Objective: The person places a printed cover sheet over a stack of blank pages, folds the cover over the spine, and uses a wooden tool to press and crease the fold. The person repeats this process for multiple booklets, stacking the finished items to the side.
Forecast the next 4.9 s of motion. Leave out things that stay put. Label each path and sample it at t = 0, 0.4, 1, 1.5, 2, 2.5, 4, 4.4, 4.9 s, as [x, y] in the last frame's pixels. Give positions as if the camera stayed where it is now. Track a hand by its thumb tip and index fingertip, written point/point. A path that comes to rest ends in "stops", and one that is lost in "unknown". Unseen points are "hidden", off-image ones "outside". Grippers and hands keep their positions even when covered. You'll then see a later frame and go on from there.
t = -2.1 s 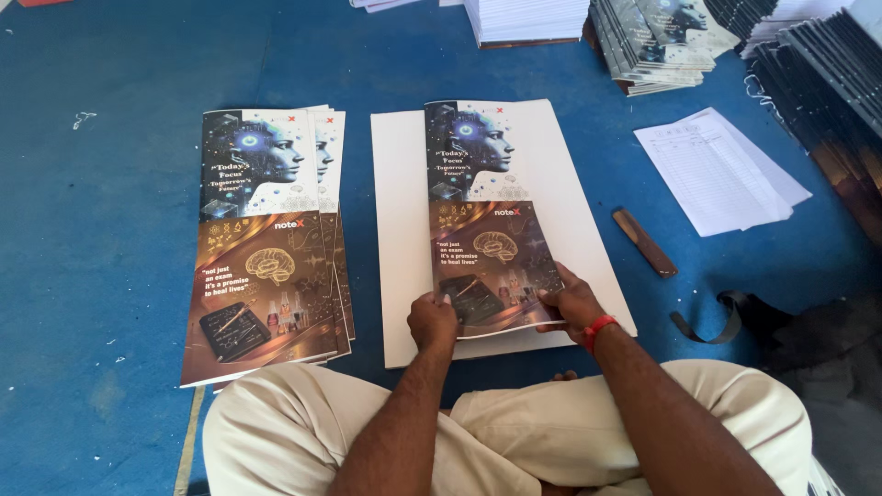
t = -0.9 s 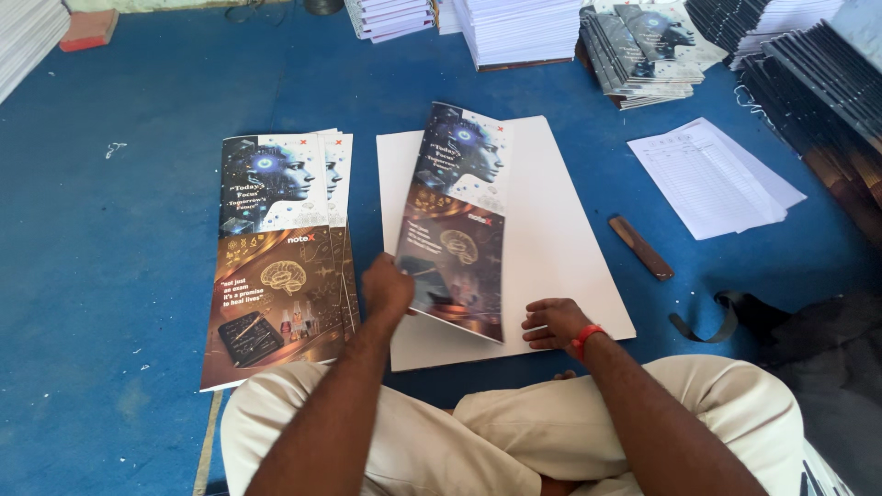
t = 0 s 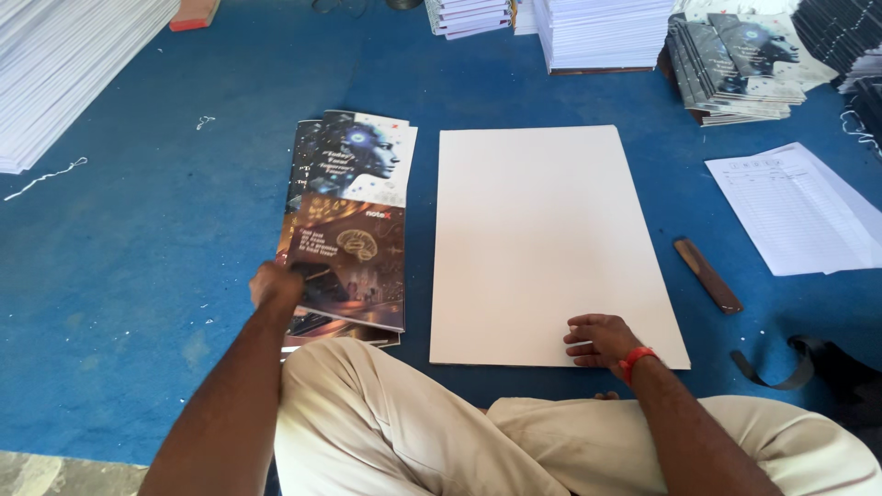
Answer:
printed noteX booklet: [350, 215] [329, 225] [320, 222] stops
printed noteX booklet: [544, 241] [544, 241] [544, 241] [544, 241] [541, 243] [544, 243] [548, 212] [529, 200] [527, 203]
left hand: [297, 277]/[282, 276] [291, 299]/[250, 279] [426, 250]/[401, 208] [475, 368]/[484, 306] [473, 368]/[483, 307] [473, 367]/[483, 306] [500, 237]/[491, 217] [535, 234]/[527, 200] [526, 237]/[518, 206]
right hand: [577, 329]/[572, 322] [580, 333]/[575, 326] [580, 330]/[576, 324] [631, 328]/[640, 310] [642, 327]/[662, 317] [656, 316]/[683, 298] [520, 285]/[526, 264] [488, 295]/[494, 274] [521, 193]/[537, 150]

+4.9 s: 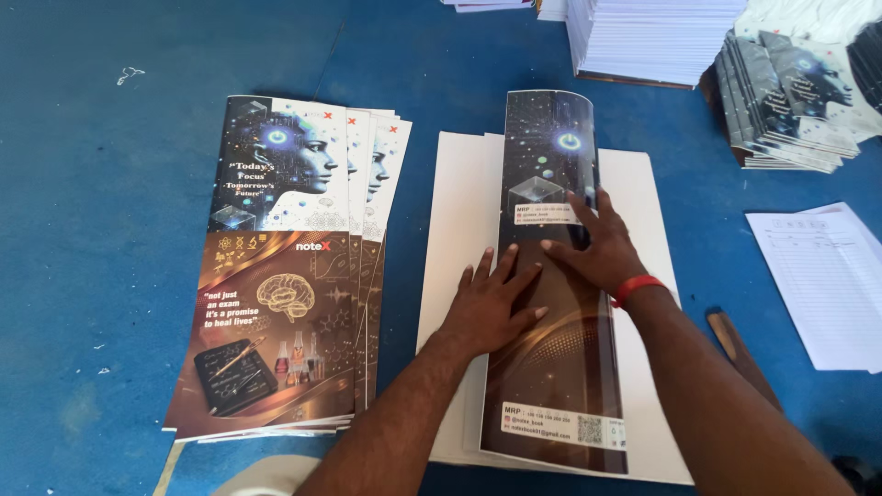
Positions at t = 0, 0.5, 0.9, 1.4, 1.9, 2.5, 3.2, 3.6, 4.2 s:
flat wooden creasing tool: [737, 351] [737, 351] [737, 351] [737, 351] [737, 351] [698, 315] [647, 268] [597, 253] [610, 294]
left hand: [546, 314]/[537, 267] [495, 277]/[472, 252] [495, 270]/[472, 257] [503, 278]/[487, 263] [538, 273]/[524, 249] [540, 288]/[528, 250] stops
right hand: [542, 250]/[568, 194] [522, 268]/[544, 218] [518, 270]/[542, 221] [517, 271]/[540, 224] [528, 268]/[533, 222] [705, 321]/[693, 283] [647, 271]/[620, 257] [576, 263]/[570, 249] [605, 300]/[584, 289]

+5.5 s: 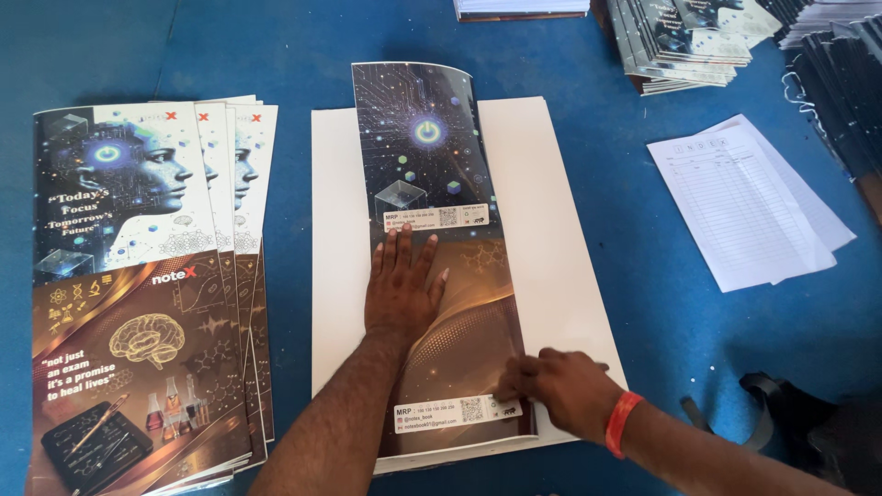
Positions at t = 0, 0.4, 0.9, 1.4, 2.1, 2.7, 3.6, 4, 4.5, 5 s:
printed noteX booklet: [441, 248] [440, 248] [440, 249] [424, 260] [429, 257] [428, 252] [426, 255] [427, 273] [429, 280] [458, 273]
flat wooden creasing tool: [551, 380] [548, 418] [531, 391] [515, 243] [508, 182] [503, 141] [640, 232] [666, 304] [656, 314] [656, 314]
left hand: [445, 273]/[430, 234] [444, 272]/[431, 234] [443, 277]/[432, 239] [427, 293]/[418, 254] [432, 291]/[423, 250] [430, 287]/[420, 248] [427, 288]/[419, 248] [430, 301]/[418, 262] [487, 383]/[465, 347] [516, 354]/[498, 280]
right hand: [551, 391]/[505, 391] [545, 436]/[512, 433] [529, 398]/[501, 389] [506, 248]/[490, 240] [494, 183]/[484, 177] [481, 136]/[484, 133] [624, 214]/[636, 208] [653, 296]/[676, 286] [493, 379]/[499, 367] [545, 416]/[502, 363]

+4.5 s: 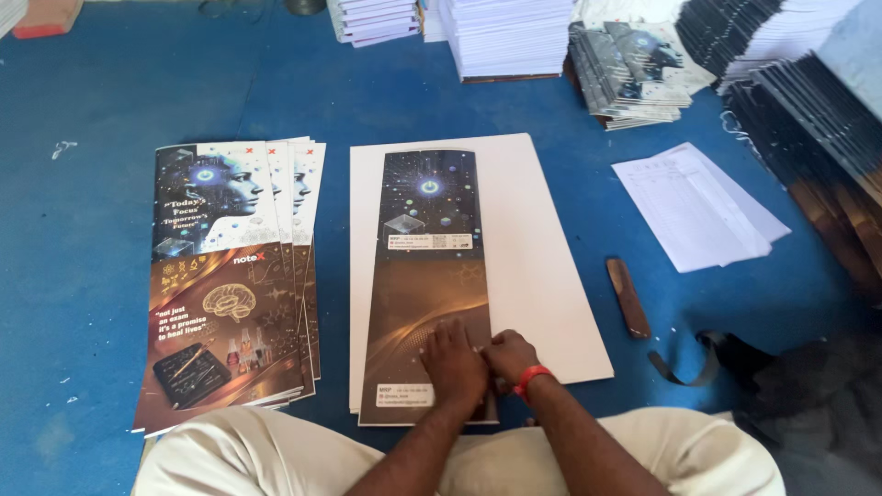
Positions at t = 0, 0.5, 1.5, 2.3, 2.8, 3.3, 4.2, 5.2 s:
printed noteX booklet: [430, 270] [444, 244] [439, 271] [378, 218] [420, 240] [271, 251] [238, 297] [238, 297]
printed noteX booklet: hidden hidden hidden [257, 364] [257, 364] [257, 364] [257, 364] [423, 263]
left hand: [475, 345]/[458, 317] [488, 301]/[475, 252] [396, 338]/[396, 336] [296, 326]/[334, 295] [321, 319]/[352, 303] [398, 346]/[368, 332] [417, 378]/[385, 325] [419, 382]/[371, 325]
right hand: [483, 351]/[490, 344] [504, 332]/[478, 308] [491, 363]/[490, 350] [447, 267]/[440, 242] [474, 326]/[481, 293] [333, 309]/[339, 274] [464, 312]/[461, 304] [549, 318]/[581, 311]

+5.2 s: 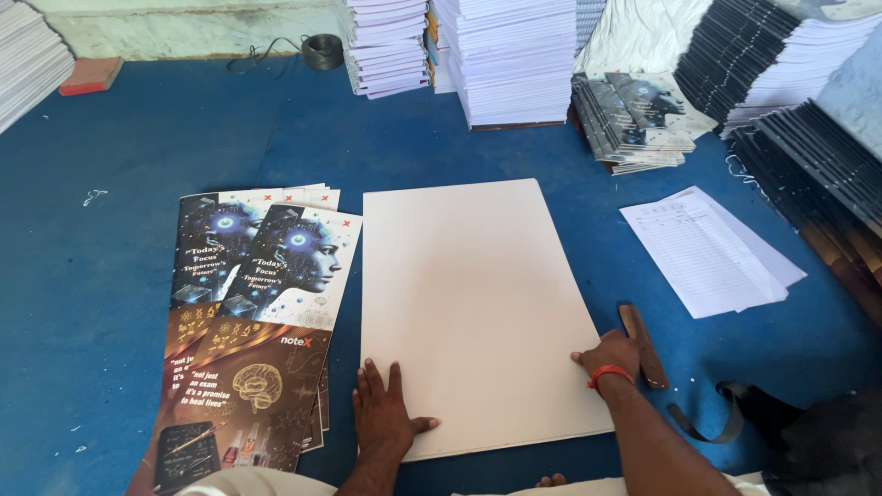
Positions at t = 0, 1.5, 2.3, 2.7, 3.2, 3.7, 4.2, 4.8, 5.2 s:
printed noteX booklet: [471, 309] [480, 299] [399, 253] [464, 265] [457, 250] [397, 213] [385, 228] [358, 218] [356, 220]
left hand: [440, 424]/[391, 362] [445, 376]/[428, 349] [478, 288]/[468, 298] [477, 289]/[479, 291] [459, 293]/[447, 308] [446, 297]/[430, 307] [415, 308]/[406, 301] stops
right hand: [571, 356]/[603, 349] [494, 326]/[506, 319] [486, 320]/[513, 279] [482, 334]/[505, 279] [476, 310]/[494, 261] [459, 292]/[481, 240] [445, 309]/[463, 256] [444, 309]/[464, 255] [439, 315]/[460, 263]

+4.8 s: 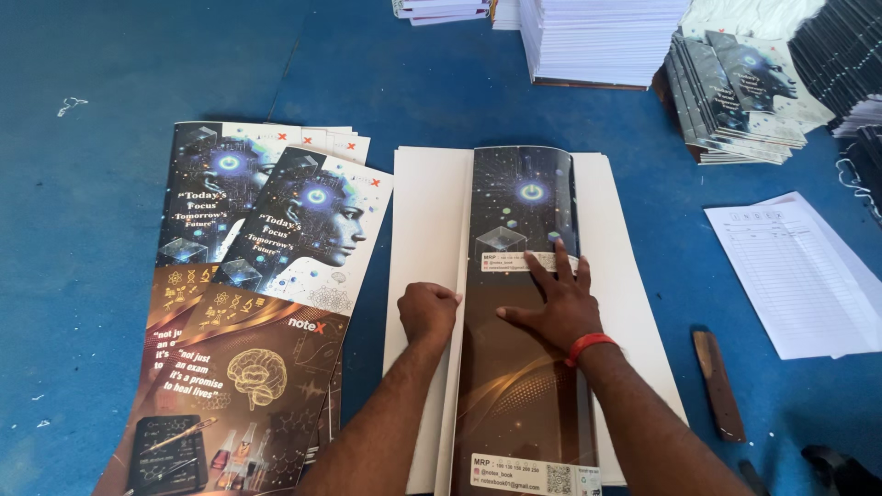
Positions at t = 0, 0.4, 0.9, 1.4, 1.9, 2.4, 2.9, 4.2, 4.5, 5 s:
printed noteX booklet: [524, 303] [518, 307] [518, 306] [519, 308] [501, 302] [497, 300] [497, 298] [491, 295] stops
flat wooden creasing tool: [718, 384] [718, 384] [718, 384] [718, 384] [718, 384] [718, 384] [718, 384] [571, 278] [572, 286] [582, 315]
left hand: [458, 296]/[451, 299] [459, 304]/[451, 303] [459, 304]/[453, 306] [463, 305]/[454, 306] [442, 298]/[432, 300] [451, 292]/[455, 265] [487, 307]/[476, 270] [490, 313]/[488, 277] stops
right hand: [498, 319]/[528, 254] [490, 324]/[519, 261] [487, 326]/[516, 266] [485, 325]/[514, 266] [488, 359]/[489, 276] [480, 359]/[483, 280] [527, 336]/[523, 285] [552, 294]/[541, 277] [554, 302]/[545, 286] [576, 325]/[555, 312]

